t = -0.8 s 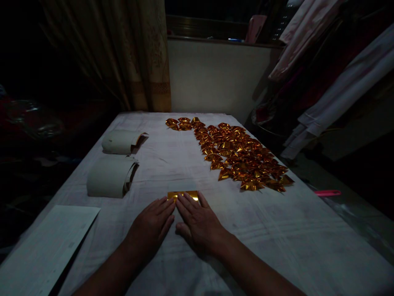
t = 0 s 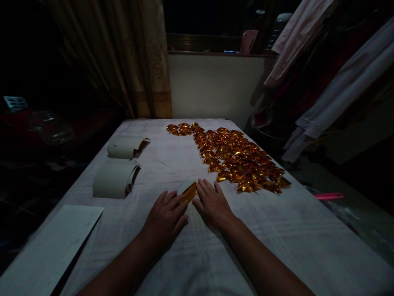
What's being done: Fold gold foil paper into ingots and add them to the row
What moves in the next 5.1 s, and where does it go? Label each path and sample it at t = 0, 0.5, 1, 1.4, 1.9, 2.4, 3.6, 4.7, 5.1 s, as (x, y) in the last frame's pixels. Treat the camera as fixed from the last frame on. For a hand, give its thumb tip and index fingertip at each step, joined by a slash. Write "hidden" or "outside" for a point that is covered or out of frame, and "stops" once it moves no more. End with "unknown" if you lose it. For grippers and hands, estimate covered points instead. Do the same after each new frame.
gold foil paper sheet: (187, 193) (185, 182) (182, 184) (182, 183) (182, 186) (180, 187) (179, 188) (184, 187) (185, 187)
left hand: (185, 214)/(189, 205) (177, 190)/(181, 187) (174, 190)/(177, 187) (174, 189)/(175, 193) (176, 191)/(176, 192) (175, 188)/(174, 191) (174, 188)/(172, 189) (173, 187)/(173, 188) (177, 187)/(174, 187)
right hand: (194, 198)/(195, 183) (186, 189)/(190, 175) (184, 192)/(189, 178) (184, 191)/(187, 176) (183, 191)/(181, 193) (180, 189)/(181, 191) (179, 189)/(182, 191) (184, 202)/(180, 192) (185, 203)/(181, 192)

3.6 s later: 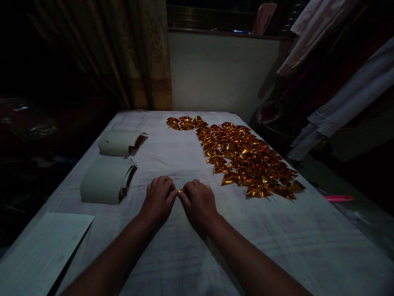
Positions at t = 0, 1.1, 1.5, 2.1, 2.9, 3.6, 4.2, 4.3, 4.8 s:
gold foil paper sheet: (180, 192) (186, 191) (187, 190) (191, 189) (189, 189) (191, 186) (186, 197) stops
left hand: (175, 191)/(173, 193) (174, 190)/(174, 192) (179, 190)/(175, 190) (185, 199)/(189, 197) (183, 194)/(183, 196) (178, 193)/(180, 195) (183, 210)/(190, 201) stops
right hand: (180, 192)/(184, 195) (186, 209)/(182, 196) (188, 210)/(184, 197) (191, 207)/(186, 197) (198, 198)/(189, 191) (199, 194)/(193, 186) (192, 202)/(189, 199) (192, 199)/(190, 198) (193, 195)/(193, 198)

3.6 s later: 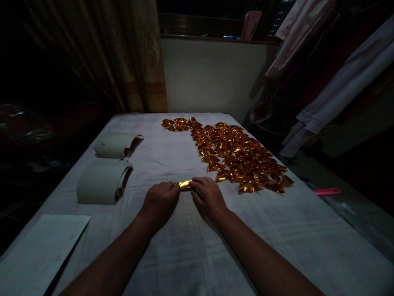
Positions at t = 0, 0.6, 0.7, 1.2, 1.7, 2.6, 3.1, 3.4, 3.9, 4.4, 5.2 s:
gold foil paper sheet: (185, 185) (180, 195) (180, 195) (179, 194) (180, 194) (179, 194) (179, 194) (177, 194) (174, 194) (176, 196) (177, 197)
left hand: (173, 192)/(175, 194) (177, 208)/(184, 198) (177, 207)/(184, 199) (176, 207)/(186, 198) (177, 207)/(184, 197) (178, 206)/(183, 199) (177, 207)/(183, 200) (175, 206)/(182, 202) (165, 195)/(169, 190) (171, 198)/(171, 195) (172, 201)/(171, 201)
right hand: (193, 191)/(187, 184) (186, 199)/(184, 197) (187, 197)/(185, 196) (188, 193)/(188, 196) (189, 193)/(189, 195) (188, 192)/(188, 193) (189, 192)/(187, 193) (183, 195)/(180, 195) (182, 203)/(178, 195) (179, 204)/(180, 195) (185, 198)/(182, 196)

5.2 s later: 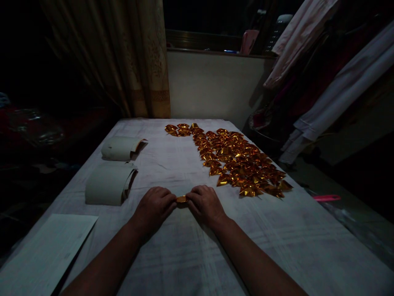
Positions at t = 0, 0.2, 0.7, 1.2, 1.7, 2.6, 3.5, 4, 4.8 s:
left hand: (176, 203)/(175, 203) (176, 201)/(174, 205) (173, 197)/(173, 198) (173, 200)/(175, 198) (174, 201)/(179, 195) (175, 213)/(180, 196) (172, 203)/(176, 200) (170, 197)/(170, 200) (166, 195)/(168, 194)
right hand: (188, 201)/(186, 198) (189, 199)/(187, 200) (188, 193)/(190, 195) (192, 191)/(190, 192) (182, 209)/(182, 191) unknown

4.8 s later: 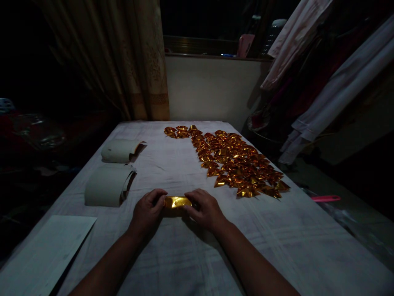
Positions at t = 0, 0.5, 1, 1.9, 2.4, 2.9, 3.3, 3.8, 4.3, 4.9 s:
gold foil paper sheet: (176, 202) (175, 203) (183, 196) (180, 197) stops
left hand: (163, 196)/(166, 195) (166, 194)/(168, 193) (175, 207)/(173, 189) (175, 205)/(177, 206) (175, 208)/(177, 208) stops
right hand: (184, 206)/(183, 197) (180, 209)/(181, 202) (191, 197)/(190, 185) (186, 210)/(182, 210) (183, 212)/(180, 210) (181, 212)/(180, 211) (183, 208)/(184, 210) (184, 206)/(185, 210) (183, 207)/(183, 204) (183, 207)/(187, 205)

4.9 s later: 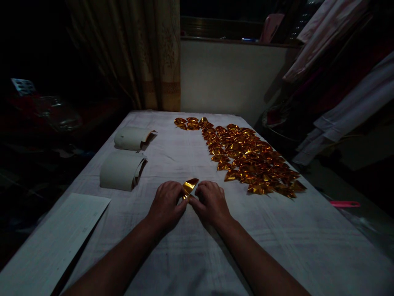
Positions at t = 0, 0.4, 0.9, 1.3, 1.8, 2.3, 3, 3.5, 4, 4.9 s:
gold foil paper sheet: (190, 189) (190, 190) (193, 192) (198, 196) (189, 189) (186, 184) (186, 182) stops
left hand: (186, 198)/(185, 199) (184, 199)/(185, 199) (182, 195)/(183, 198) (192, 210)/(193, 204) (182, 196)/(182, 194) (180, 192)/(181, 190) (184, 195)/(186, 191) (183, 195)/(187, 189) (184, 194)/(190, 187) (187, 197)/(197, 188)
right hand: (192, 197)/(196, 196) (199, 196)/(198, 194) (212, 194)/(202, 187) (213, 195)/(203, 185) (204, 199)/(197, 186) (198, 191)/(192, 185) (202, 192)/(191, 183) (195, 190)/(191, 185) (198, 187)/(192, 185) (194, 186)/(193, 186)

